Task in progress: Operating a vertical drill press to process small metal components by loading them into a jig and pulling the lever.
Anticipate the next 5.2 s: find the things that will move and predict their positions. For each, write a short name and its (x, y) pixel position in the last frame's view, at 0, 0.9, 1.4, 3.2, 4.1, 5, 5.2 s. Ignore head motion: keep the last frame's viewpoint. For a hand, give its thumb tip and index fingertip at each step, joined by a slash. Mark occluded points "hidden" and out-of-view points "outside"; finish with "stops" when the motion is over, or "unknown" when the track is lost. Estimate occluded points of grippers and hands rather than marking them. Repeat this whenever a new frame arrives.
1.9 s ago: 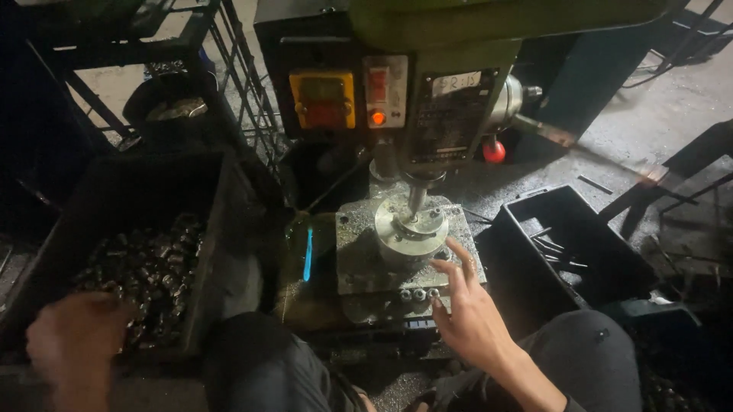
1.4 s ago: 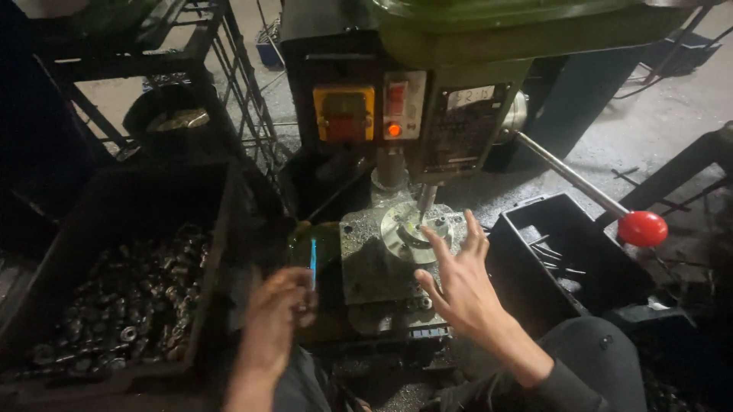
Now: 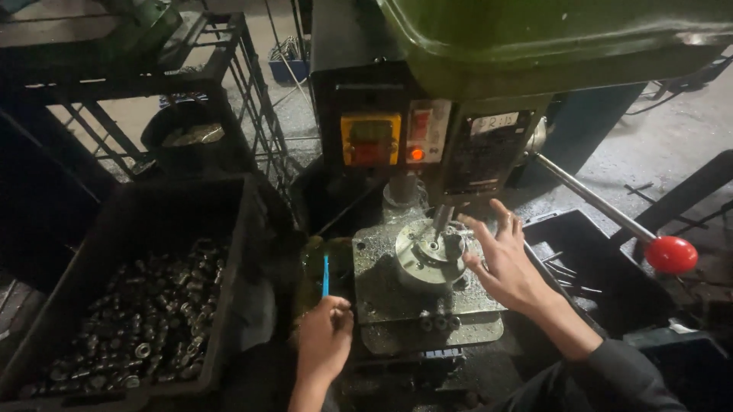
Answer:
small metal nut: (339, 314) (347, 313) (410, 241) hidden (377, 317) stops
left hand: (353, 312)/(354, 307) (358, 315)/(362, 310) (394, 265)/(413, 233) (664, 381)/(653, 348) (384, 323)/(381, 297) (380, 326)/(375, 299) (379, 327)/(374, 299)
right hand: (463, 254)/(457, 221) (473, 247)/(492, 213) (485, 307)/(469, 294) unknown

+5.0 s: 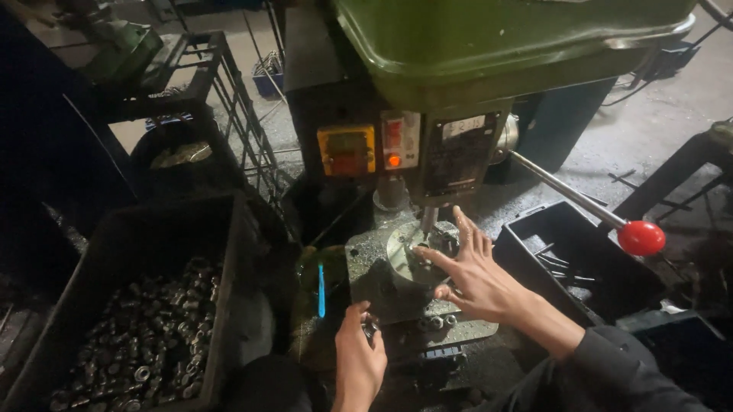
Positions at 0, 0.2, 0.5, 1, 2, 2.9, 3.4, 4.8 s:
small metal nut: (369, 327) (369, 326) (367, 327) (369, 327) (372, 321) (424, 245) (422, 244) (427, 248)
left hand: (375, 330)/(369, 303) (373, 330)/(367, 303) (374, 330)/(369, 304) (374, 332)/(370, 305) (377, 326)/(376, 305) (420, 251)/(417, 215) (413, 248)/(416, 217) (333, 325)/(300, 286)
right hand: (431, 290)/(416, 244) (429, 278)/(443, 240) (429, 289)/(418, 248) (432, 282)/(416, 247) (412, 294)/(411, 252) (488, 345)/(485, 321) (472, 326)/(472, 309) (469, 346)/(459, 333)

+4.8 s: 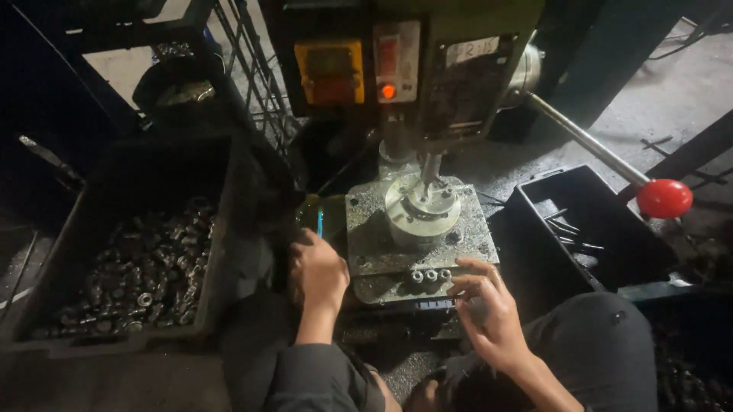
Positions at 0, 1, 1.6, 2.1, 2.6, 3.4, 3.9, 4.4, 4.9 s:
blue toothbrush: (320, 227) (304, 203) (315, 221) (383, 211) (415, 225) (337, 207) (321, 223) (316, 216) (316, 216)
drill press feed lever with red knob: (599, 149) (599, 149) (599, 149) (575, 148) (540, 146) (579, 140) (595, 137) stops
left hand: (330, 271)/(299, 231) (311, 258)/(298, 214) (319, 255)/(309, 228) (380, 250)/(383, 214) (411, 256)/(408, 228) (331, 253)/(320, 218) (325, 252)/(305, 222) (317, 229)/(301, 213) (313, 231)/(302, 217)
right hand: (460, 299)/(451, 286) (466, 306)/(457, 295) (695, 142)/(705, 87) unknown

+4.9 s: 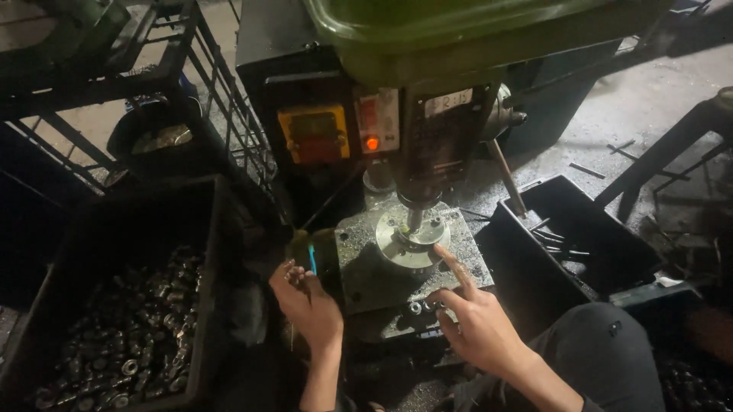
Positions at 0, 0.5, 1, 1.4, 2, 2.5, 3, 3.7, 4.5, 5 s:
left hand: (307, 276)/(295, 263) (320, 275)/(303, 260) (324, 274)/(308, 259) (325, 274)/(309, 261) (323, 274)/(307, 259) (136, 348)/(116, 335) (139, 372)/(147, 377) (144, 370)/(143, 371) (149, 383)/(153, 356) (151, 375)/(164, 365)
right hand: (439, 314)/(432, 308) (437, 316)/(430, 309) (439, 316)/(430, 309) (436, 320)/(430, 310) (438, 320)/(433, 313) (436, 320)/(427, 311) (435, 312)/(434, 286) (442, 274)/(417, 237) (446, 247)/(451, 214) (416, 312)/(402, 265)

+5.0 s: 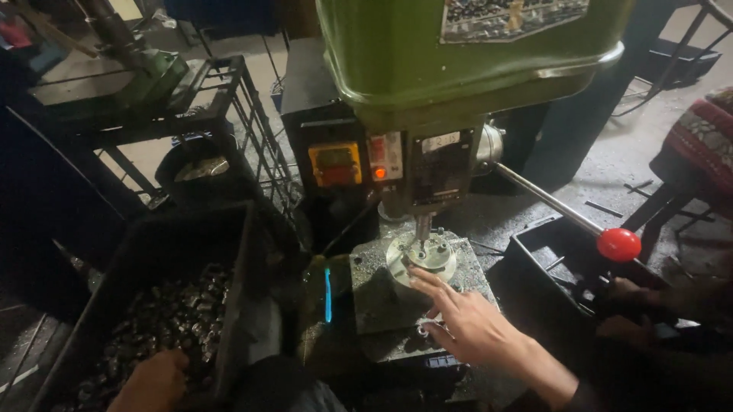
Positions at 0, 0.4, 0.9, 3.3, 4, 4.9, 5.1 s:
left hand: (177, 379)/(189, 372) (149, 350)/(168, 329) (390, 274)/(404, 261) outside (401, 343)/(404, 319) (408, 357)/(422, 353) (412, 363)/(426, 357)
right hand: (423, 327)/(411, 281) (411, 342)/(391, 301) (480, 316)/(460, 290) outside/(477, 411) (437, 270)/(443, 227) (415, 289)/(428, 260) (417, 285)/(423, 265)

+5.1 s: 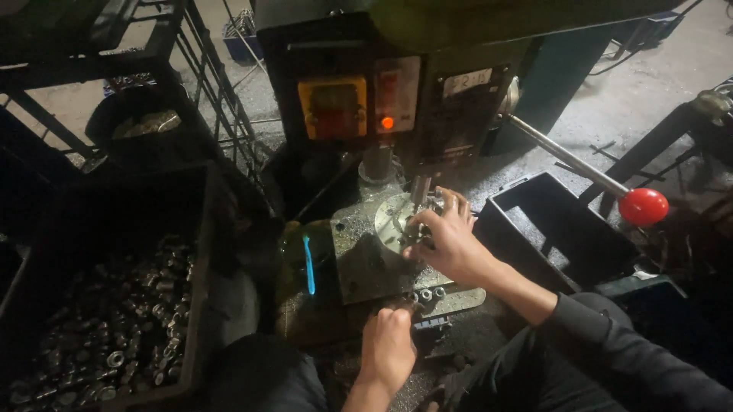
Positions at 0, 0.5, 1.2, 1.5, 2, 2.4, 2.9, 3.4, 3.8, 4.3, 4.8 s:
blue toothbrush: (309, 264) (309, 264) (309, 264) (309, 264) (309, 264) (309, 264) (309, 264) (309, 264) (309, 264) (309, 264) (305, 250)
curved metal jig latch: (432, 237) (432, 237) (432, 237) (432, 237) (432, 237) (432, 237) (432, 237) (432, 237) (425, 239) (415, 231) (415, 231)
left hand: (397, 333)/(411, 326) (394, 332)/(410, 324) (393, 314)/(412, 301) (393, 299)/(402, 283) (402, 223)/(393, 192) (404, 226)/(409, 193) (395, 227)/(405, 193) (400, 226)/(404, 187) (394, 226)/(396, 207) (304, 275)/(285, 263) (319, 290)/(296, 257)
right hand: (403, 255)/(409, 233) (406, 249)/(416, 228) (406, 243)/(415, 231) (417, 233)/(424, 233) (488, 284)/(490, 272) (497, 302)/(495, 294) (484, 306)/(480, 299) (483, 306)/(473, 290) (467, 292)/(451, 281) (481, 294)/(472, 291) (496, 339)/(485, 327)

